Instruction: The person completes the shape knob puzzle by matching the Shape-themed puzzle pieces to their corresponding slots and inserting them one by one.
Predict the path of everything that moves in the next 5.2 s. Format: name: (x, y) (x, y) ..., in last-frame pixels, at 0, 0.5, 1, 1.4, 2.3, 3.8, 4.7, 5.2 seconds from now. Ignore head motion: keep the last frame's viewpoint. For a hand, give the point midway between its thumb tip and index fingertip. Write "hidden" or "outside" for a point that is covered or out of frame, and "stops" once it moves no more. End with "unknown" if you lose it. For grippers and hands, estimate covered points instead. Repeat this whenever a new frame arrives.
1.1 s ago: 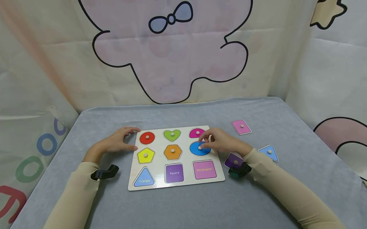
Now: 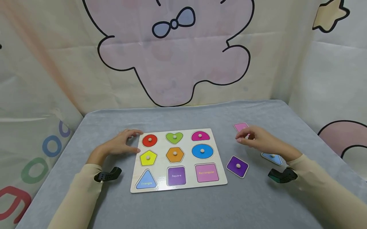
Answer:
light blue triangle puzzle piece: (273, 158) (273, 158) (272, 157) (272, 157) (268, 151) (214, 145) (201, 147) (195, 149)
right hand: (241, 142) (263, 147) (276, 155) (277, 156) (273, 150) (219, 144) (205, 147) (198, 149)

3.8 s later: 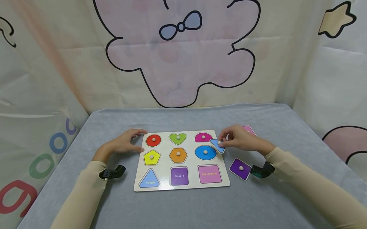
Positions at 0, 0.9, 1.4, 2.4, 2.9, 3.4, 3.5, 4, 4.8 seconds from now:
light blue triangle puzzle piece: (218, 146) (204, 148) (198, 149) (187, 153) (181, 154) (170, 160) (168, 162) (157, 173) (149, 179)
right hand: (222, 145) (208, 148) (201, 150) (190, 152) (184, 155) (172, 161) (170, 162) (159, 174) (150, 179)

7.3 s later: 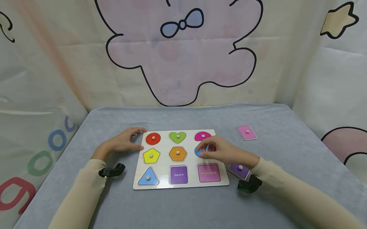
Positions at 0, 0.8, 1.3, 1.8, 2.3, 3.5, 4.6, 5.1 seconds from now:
purple square puzzle piece: (240, 170) (240, 170) (239, 169) (237, 162) (218, 158) (187, 166) (179, 171) (179, 172)
right hand: (200, 156) (242, 166) (242, 170) (241, 164) (222, 158) (189, 168) (181, 173) (180, 174)

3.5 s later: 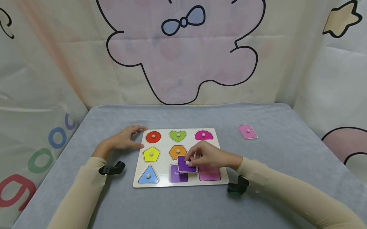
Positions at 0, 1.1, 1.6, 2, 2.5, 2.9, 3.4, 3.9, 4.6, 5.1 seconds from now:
purple square puzzle piece: (187, 164) (179, 170) (179, 171) (179, 171) (179, 172) stops
right hand: (189, 166) (181, 172) (180, 173) (181, 173) (180, 174) (180, 174) (180, 175) (180, 175) (180, 173) (185, 164)

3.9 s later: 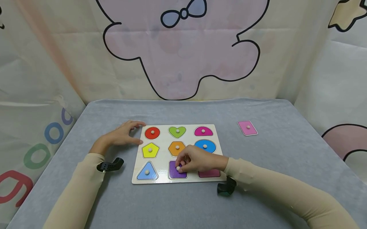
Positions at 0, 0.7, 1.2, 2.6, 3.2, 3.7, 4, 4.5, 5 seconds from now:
right hand: (179, 172) (179, 170) (184, 161) (235, 117) (249, 121) (252, 127) stops

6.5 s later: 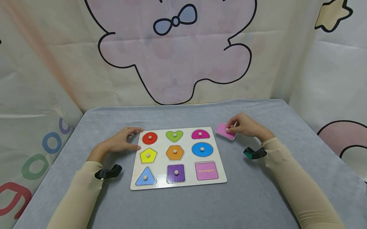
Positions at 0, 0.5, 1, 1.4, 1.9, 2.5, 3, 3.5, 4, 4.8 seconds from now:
pink rectangle puzzle piece: (226, 131) (220, 136) (216, 142) (213, 148) (210, 152) (208, 158) (206, 164) (206, 168) stops
right hand: (230, 131) (224, 137) (219, 142) (216, 148) (213, 153) (211, 159) (209, 164) (209, 169) stops

